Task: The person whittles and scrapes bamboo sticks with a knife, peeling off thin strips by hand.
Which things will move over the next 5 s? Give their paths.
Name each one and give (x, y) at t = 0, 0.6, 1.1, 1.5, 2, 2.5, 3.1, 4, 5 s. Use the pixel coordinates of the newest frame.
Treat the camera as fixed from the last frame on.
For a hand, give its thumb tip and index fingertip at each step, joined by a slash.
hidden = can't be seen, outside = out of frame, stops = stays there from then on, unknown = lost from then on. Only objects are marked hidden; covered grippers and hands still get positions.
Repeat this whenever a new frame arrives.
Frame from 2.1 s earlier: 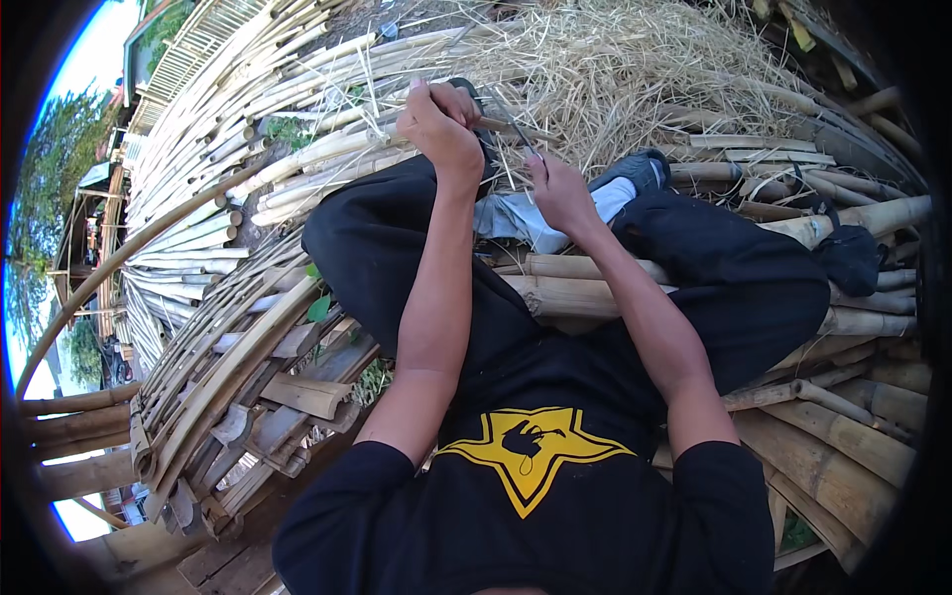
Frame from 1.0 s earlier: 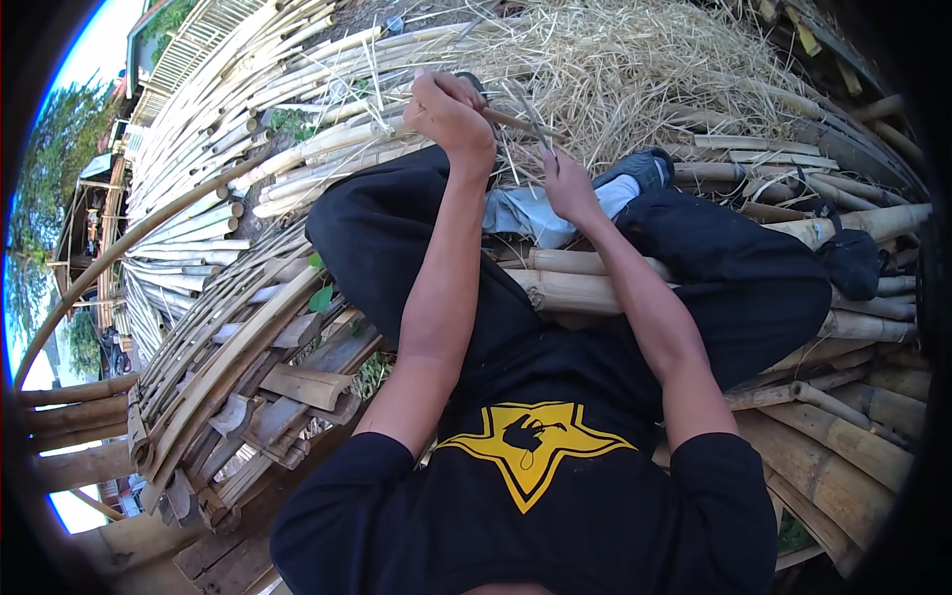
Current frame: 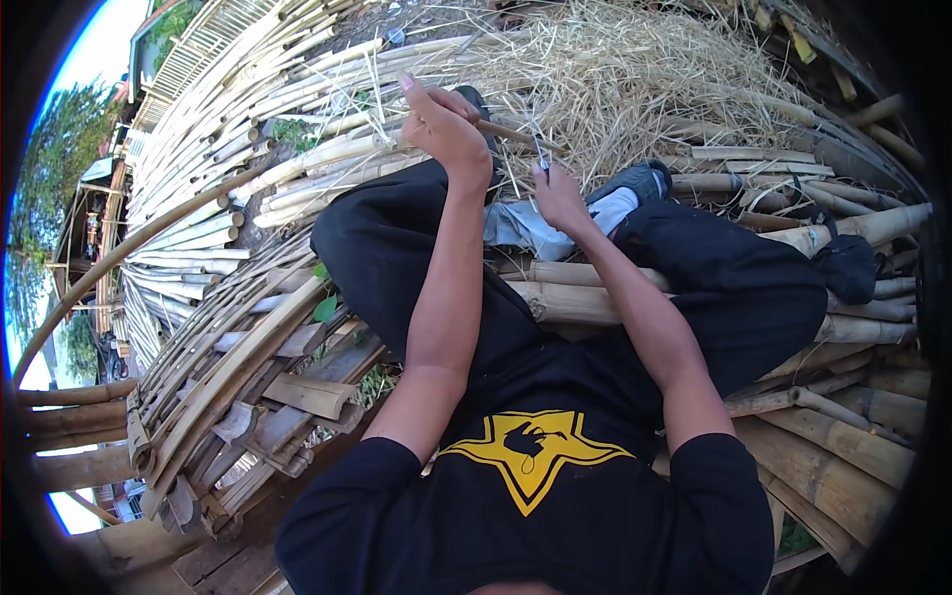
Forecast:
black-handled knife: (540, 152) (549, 140) (510, 145) (545, 150) (512, 149) (563, 164) (505, 158) (561, 175) (771, 118)
flat bamboo stick: (476, 123) (454, 104) (486, 119) (485, 126) (480, 134) (492, 128) (474, 137) (455, 139) (542, 109)
left hand: (402, 83)/(454, 118) (388, 73)/(425, 85) (430, 72)/(466, 117) (427, 83)/(454, 129) (427, 92)/(450, 140) (441, 88)/(463, 128) (424, 100)/(460, 122) (384, 110)/(427, 129) (402, 98)/(406, 95)
right hand: (538, 165)/(546, 181) (546, 154)/(549, 174) (523, 157)/(528, 180) (551, 167)/(556, 188) (519, 159)/(527, 180) (559, 174)/(566, 188) (514, 161)/(520, 175) (550, 180)/(554, 202) (743, 93)/(740, 109)

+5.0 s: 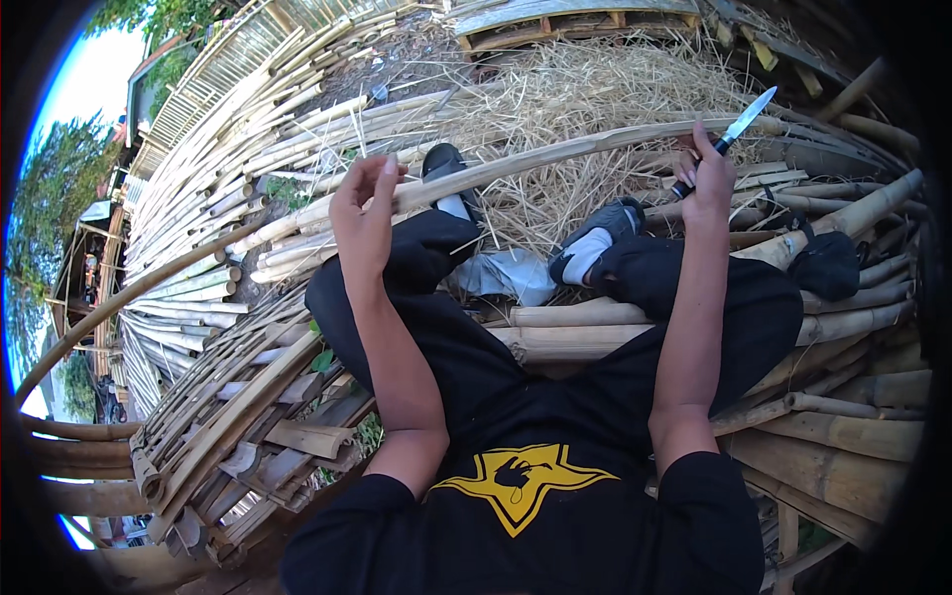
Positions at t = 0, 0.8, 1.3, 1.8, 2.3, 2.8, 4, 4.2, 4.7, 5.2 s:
black-handled knife: (727, 138) (739, 127) (695, 118) (589, 142) (605, 169) (604, 180) (626, 154) (568, 197) (574, 192) (562, 178)
flat bamboo stick: (506, 165) (605, 192) (582, 177) (568, 168) (559, 188) (564, 196) (529, 212) (537, 212) (535, 212) (535, 200)
left hand: (380, 164)/(384, 161) (571, 240)/(563, 248) (571, 203)/(577, 214) (565, 193)/(575, 191) (574, 195)/(576, 198) (577, 200)/(581, 217) (541, 205)/(537, 221) (544, 212)/(541, 222) (538, 229)/(536, 228) (543, 202)/(537, 213)
right hand: (698, 119)/(696, 136) (708, 119)/(704, 126) (678, 112)/(653, 120) (601, 166)/(616, 176) (618, 181)/(632, 184) (609, 192)/(628, 196) (632, 158)/(647, 159) (585, 205)/(597, 202) (594, 195)/(603, 187) (585, 187)/(601, 187)

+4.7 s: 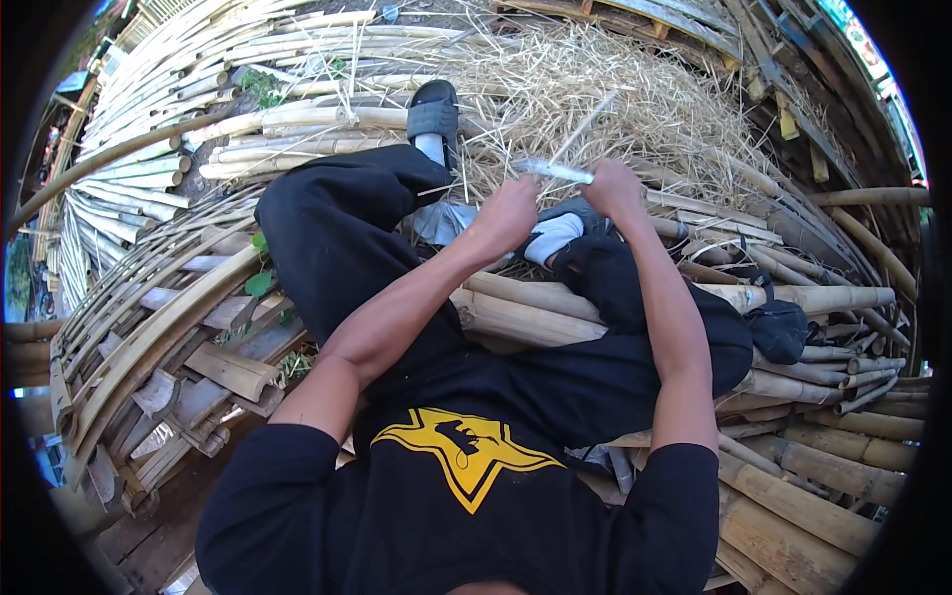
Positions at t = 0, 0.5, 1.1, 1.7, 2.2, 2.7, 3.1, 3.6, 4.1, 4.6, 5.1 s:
black-handled knife: (571, 174) (570, 158) (603, 178) (572, 177) (592, 167) (600, 158) (576, 180) (731, 160) (573, 180) (692, 145) (575, 179)
left hand: (530, 198)/(527, 197) (547, 175)/(535, 183) (534, 199)/(531, 197) (550, 178)/(537, 189) (542, 195)/(530, 197) (553, 179)/(542, 198) (551, 191)/(537, 200) (533, 179)/(517, 193) (533, 194)/(525, 194) (543, 195)/(528, 199) (556, 190)/(539, 206)
right hand: (590, 185)/(600, 180) (590, 176)/(603, 182) (619, 191)/(629, 190) (588, 198)/(600, 198) (611, 181)/(623, 180) (610, 176)/(619, 180) (590, 200)/(600, 201) (723, 170)/(726, 186) (583, 199)/(595, 199) (686, 167)/(691, 179) (591, 201)/(601, 202)

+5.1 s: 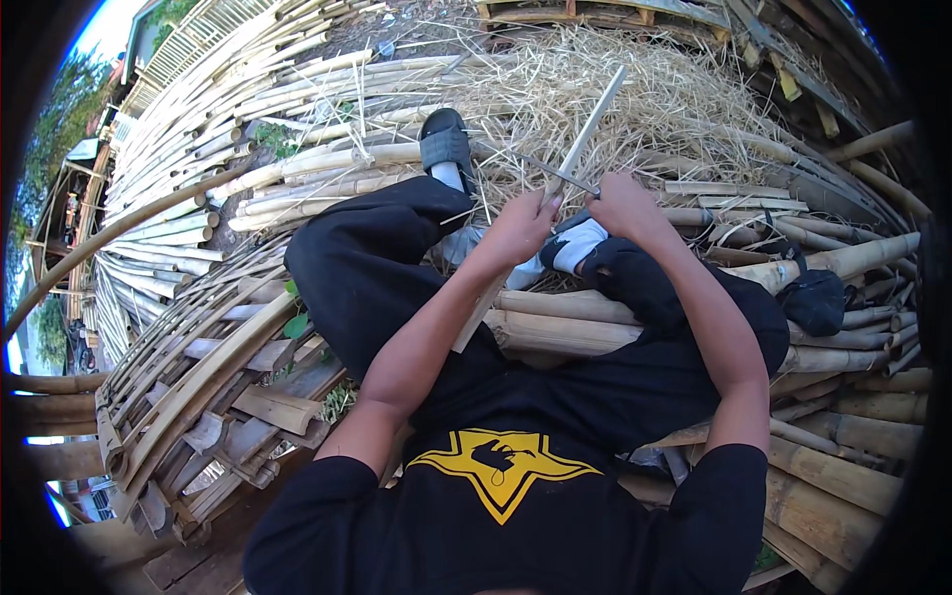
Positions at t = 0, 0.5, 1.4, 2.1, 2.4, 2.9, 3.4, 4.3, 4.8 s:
black-handled knife: (577, 183) (589, 157) (574, 174) (693, 133) (624, 176) (601, 203) (725, 132) (735, 152) (660, 128)
flat bamboo stick: (547, 201) (543, 189) (536, 206) (547, 236) (547, 200) (551, 222) (540, 195) (529, 217) (567, 214)
left hand: (559, 198)/(546, 217) (557, 186)/(544, 203) (561, 188)/(543, 206) (558, 232)/(552, 239) (553, 202)/(545, 211) (553, 226)/(552, 226) (547, 197)/(536, 203) (544, 208)/(533, 223) (588, 201)/(575, 227)
right hand: (597, 201)/(608, 201) (612, 166)/(620, 164) (580, 188)/(604, 198) (690, 150)/(703, 156) (623, 181)/(641, 186) (611, 210)/(624, 207) (714, 136)/(721, 153) (724, 161)/(737, 167) (633, 129)/(632, 154)

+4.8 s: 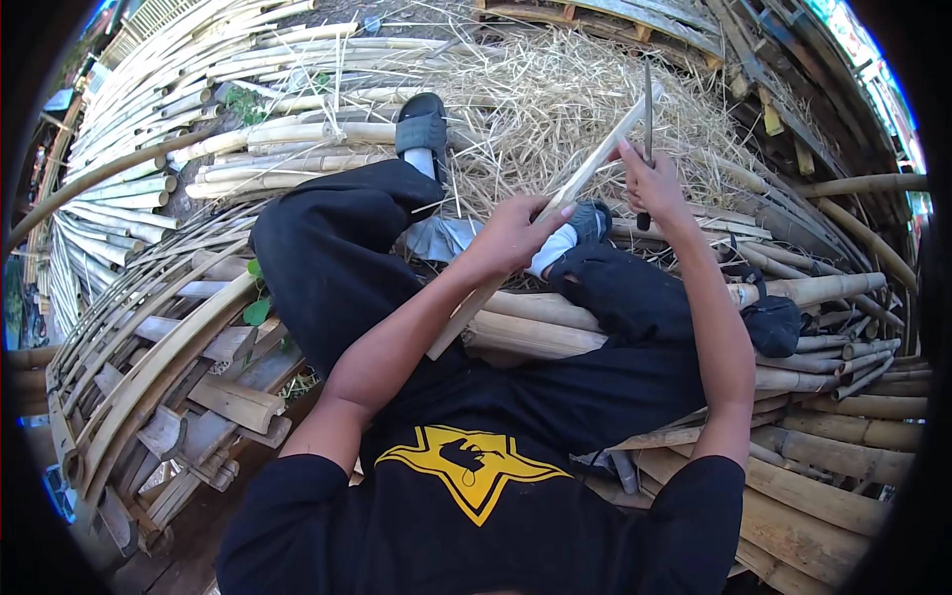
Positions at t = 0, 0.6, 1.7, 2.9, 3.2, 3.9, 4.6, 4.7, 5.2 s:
black-handled knife: (649, 146) (619, 162) (644, 176) (601, 169) (723, 189) (589, 176) (747, 203) (696, 174) (613, 140)
flat bamboo stick: (544, 217) (538, 233) (517, 266) (513, 246) (504, 256) (517, 253) (513, 268) (507, 251) (527, 258)
left hand: (569, 208)/(550, 231) (575, 214)/(559, 241) (548, 237)/(536, 245) (542, 227)/(531, 233) (539, 232)/(524, 235) (557, 212)/(543, 228) (552, 240)/(542, 259) (545, 217)/(546, 237) (559, 223)/(560, 240)
right hand: (622, 143)/(616, 166) (593, 172)/(599, 202) (656, 187)/(666, 189) (618, 187)/(628, 186) (709, 196)/(717, 205) (591, 185)/(608, 193) (733, 208)/(740, 218) (686, 182)/(694, 195) (590, 141)/(593, 163)

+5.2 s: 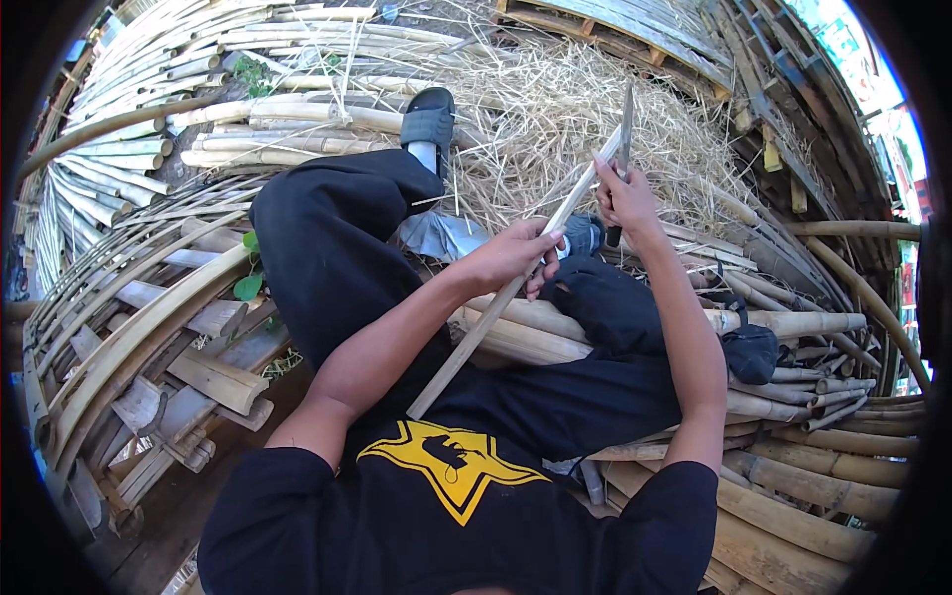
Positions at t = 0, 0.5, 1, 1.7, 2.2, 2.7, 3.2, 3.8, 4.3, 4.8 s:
black-handled knife: (622, 161) (612, 175) (558, 191) (676, 157) (548, 192) (677, 171) (580, 188) (567, 184) (644, 193) (558, 196)
flat bamboo stick: (525, 265) (511, 265) (496, 258) (487, 269) (483, 261) (476, 270) (483, 261) (481, 267) (479, 266) (479, 275)
left hand: (561, 234)/(560, 250) (549, 212)/(552, 230) (536, 201)/(540, 215) (524, 223)/(516, 239) (528, 206)/(517, 225) (524, 224)/(512, 241) (527, 212)/(522, 230) (529, 214)/(520, 233) (525, 210)/(517, 229) (538, 224)/(523, 238)
right hand: (600, 158)/(599, 180) (594, 180)/(607, 208) (570, 209)/(585, 214) (673, 171)/(679, 179) (560, 208)/(572, 211) (670, 177)/(679, 184) (578, 199)/(594, 219) (587, 199)/(594, 198) (648, 200)/(654, 202) (577, 199)/(584, 194)

